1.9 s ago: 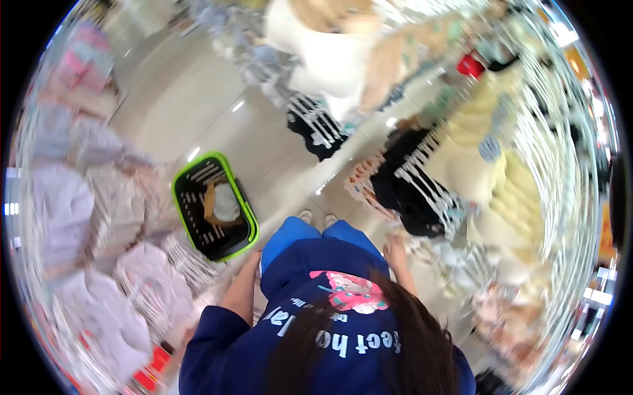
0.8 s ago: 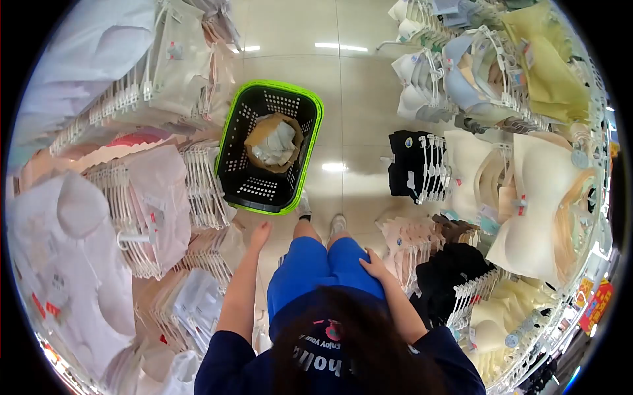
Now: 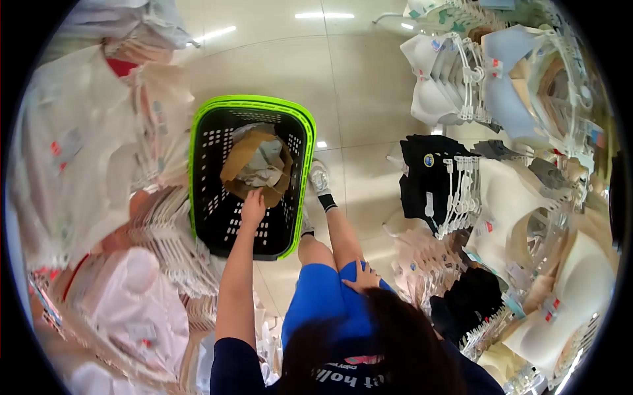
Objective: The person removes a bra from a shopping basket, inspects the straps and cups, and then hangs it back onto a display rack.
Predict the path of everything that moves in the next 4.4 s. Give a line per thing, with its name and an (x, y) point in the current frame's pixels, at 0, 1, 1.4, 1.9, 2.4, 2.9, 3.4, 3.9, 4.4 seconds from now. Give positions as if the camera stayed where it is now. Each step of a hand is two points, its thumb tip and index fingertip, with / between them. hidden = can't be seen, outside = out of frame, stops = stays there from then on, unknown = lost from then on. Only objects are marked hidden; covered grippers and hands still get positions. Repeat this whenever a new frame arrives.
white bra: (264, 163) (268, 161) (261, 165) (266, 162) (269, 161) (272, 198) (360, 376) hidden hidden
left hand: (262, 196)/(261, 188) (266, 161)/(264, 160) (269, 152)/(260, 156) (270, 152)/(261, 155) (255, 151)/(260, 155) (235, 242)/(252, 216) outside unknown
right hand: (344, 280)/(358, 257) (344, 279)/(354, 260) (349, 280)/(358, 263) (347, 279)/(357, 262) (352, 280)/(359, 265) (345, 286)/(354, 273) (355, 345)/(380, 324) outside outside

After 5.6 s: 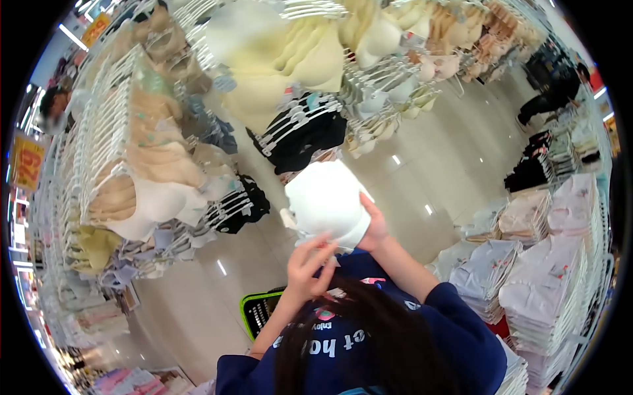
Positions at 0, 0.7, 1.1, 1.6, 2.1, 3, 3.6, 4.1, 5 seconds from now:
white bra: (326, 204) (449, 163) (484, 148) (453, 116) (428, 92) (460, 89) (501, 88) (515, 114) (497, 214)
white plastic clip hanger: hidden hidden hidden hidden (404, 70) (423, 69) (462, 72) (459, 75) (486, 194)
left hand: (329, 262)/(332, 244) (405, 176)/(408, 168) (430, 151)/(430, 144) (439, 114)/(433, 114) (447, 115)/(446, 111) (465, 98)/(465, 102) (506, 87)/(500, 96) (520, 115)/(513, 124) (486, 217)/(484, 218)
right hand: (362, 193)/(332, 189) (481, 154)/(465, 138) (502, 153)/(490, 139) (471, 132)/(465, 125) (425, 76)/(421, 65) (432, 67)/(433, 65) (465, 68)/(465, 67) (463, 72)/(457, 70) (500, 212)/(496, 220)

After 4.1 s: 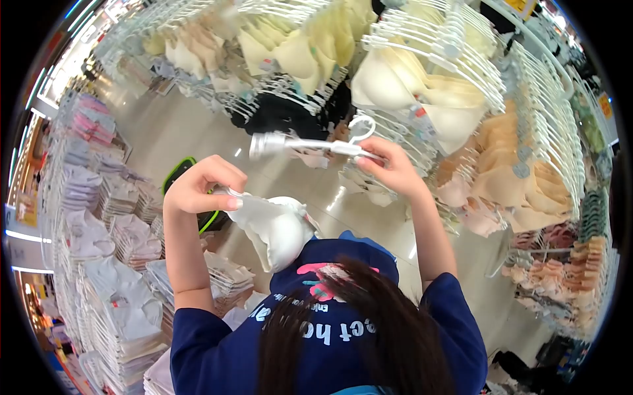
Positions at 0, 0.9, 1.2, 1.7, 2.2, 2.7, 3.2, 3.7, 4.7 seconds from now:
white bra: (274, 227) (187, 241) (186, 239) (193, 234) (200, 221) (198, 207) (198, 198) (198, 210) (204, 218)
white plastic clip hanger: (331, 147) (190, 214) (173, 211) (177, 200) (171, 178) (159, 172) (160, 141) (176, 151) (212, 213)
left hand: (235, 209)/(224, 202) (177, 220)/(184, 228) (181, 229)/(188, 226) (189, 212)/(193, 215) (201, 224)/(196, 219) (204, 203)/(201, 201) (200, 202)/(195, 197) (191, 221)/(164, 206) (191, 213)/(176, 207)
right hand: (358, 160)/(357, 152) (183, 239)/(180, 237) (185, 236)/(185, 239) (186, 226)/(187, 231) (178, 207)/(180, 212) (165, 195)/(168, 195) (162, 171)/(167, 172) (177, 184)/(180, 185) (201, 215)/(203, 213)

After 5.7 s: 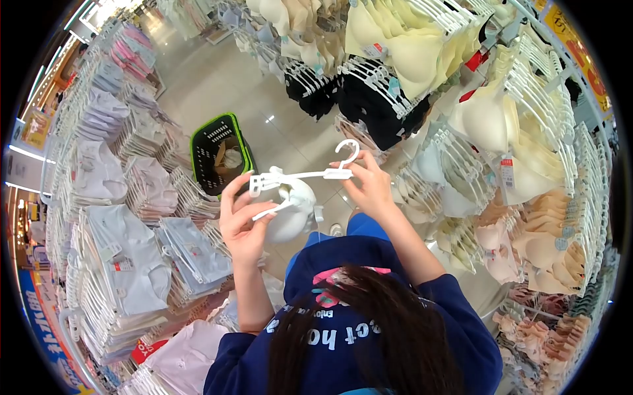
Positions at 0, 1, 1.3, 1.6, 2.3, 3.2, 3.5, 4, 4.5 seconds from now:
white bra: (290, 209) (319, 204) (363, 205) (399, 225) (412, 246) (429, 223) (383, 213) (361, 229) (375, 234)
white plastic clip hanger: (321, 175) (356, 193) (414, 193) (446, 207) (448, 224) (453, 208) (438, 209) (405, 209) (382, 195)
left hand: (273, 210)/(270, 203) (320, 204)/(321, 197) (341, 196)/(343, 186) (381, 208)/(383, 202) (401, 225)/(398, 224) (390, 188)/(381, 191) (364, 200)/(353, 204) (341, 210)/(334, 214) (335, 202)/(326, 207)
right hand: (345, 178)/(337, 168) (330, 191)/(328, 180) (386, 190)/(389, 178) (412, 204)/(415, 198) (421, 227)/(424, 217) (446, 204)/(434, 205) (412, 199)/(407, 182) (375, 210)/(368, 180) (333, 210)/(322, 177)

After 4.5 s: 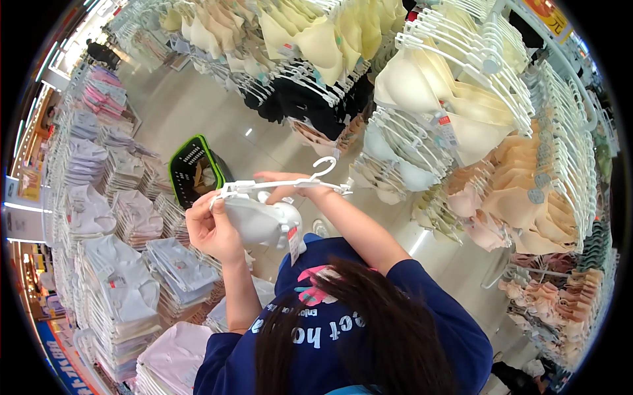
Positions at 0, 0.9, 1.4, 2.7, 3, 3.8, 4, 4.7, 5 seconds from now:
white bra: (262, 220) (217, 180) (248, 182) (427, 212) (433, 231) (401, 238) (412, 234) (397, 245) (398, 237)
white plastic clip hanger: (295, 184) (226, 172) (249, 165) (389, 220) (400, 231) (358, 249) (346, 247) (353, 241) (360, 240)
left hand: (217, 199)/(212, 205) (155, 193)/(156, 196) (184, 175)/(185, 174) (409, 226)/(413, 215) (422, 232)/(428, 224) (395, 251)/(399, 233) (385, 241)/(390, 229) (388, 224)/(397, 211) (395, 221)/(400, 192)
right hand: (265, 207)/(257, 179) (284, 163)/(272, 155) (300, 169)/(292, 180) (422, 230)/(424, 203) (446, 226)/(437, 203) (415, 231)/(414, 224) (441, 228)/(443, 222) (396, 227)/(392, 220) (398, 237)/(392, 230)

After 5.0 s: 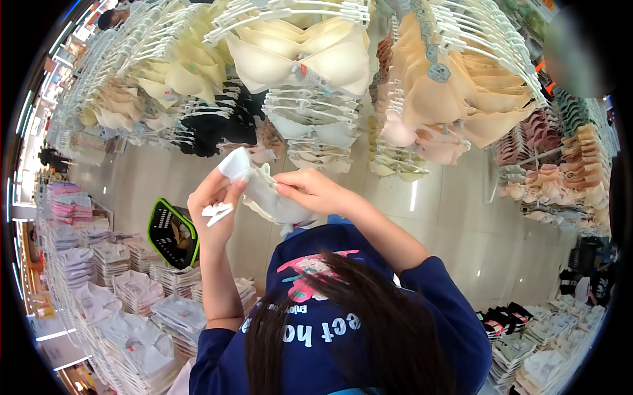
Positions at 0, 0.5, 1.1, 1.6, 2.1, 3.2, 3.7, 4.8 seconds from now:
white bra: (269, 195) (281, 181) (320, 184) (316, 189) (311, 182) (263, 188) (303, 173) (277, 156)
white plastic clip hanger: (218, 212) (233, 190) (282, 169) (271, 173) (277, 172) (260, 175) (309, 163) (279, 109)
left hand: (243, 181)/(234, 156) (263, 167)/(253, 135) (307, 180)/(299, 153) (270, 158)/(280, 144) (307, 153)/(304, 143) (319, 173)/(319, 164) (362, 182)/(367, 172) (264, 138)/(279, 130)
right hand: (278, 195)/(273, 192) (294, 197)/(294, 192) (325, 183)/(320, 180) (327, 163)/(328, 158) (329, 167)/(328, 156) (337, 165)/(334, 146) (319, 164)/(321, 164) (292, 103)/(295, 116)

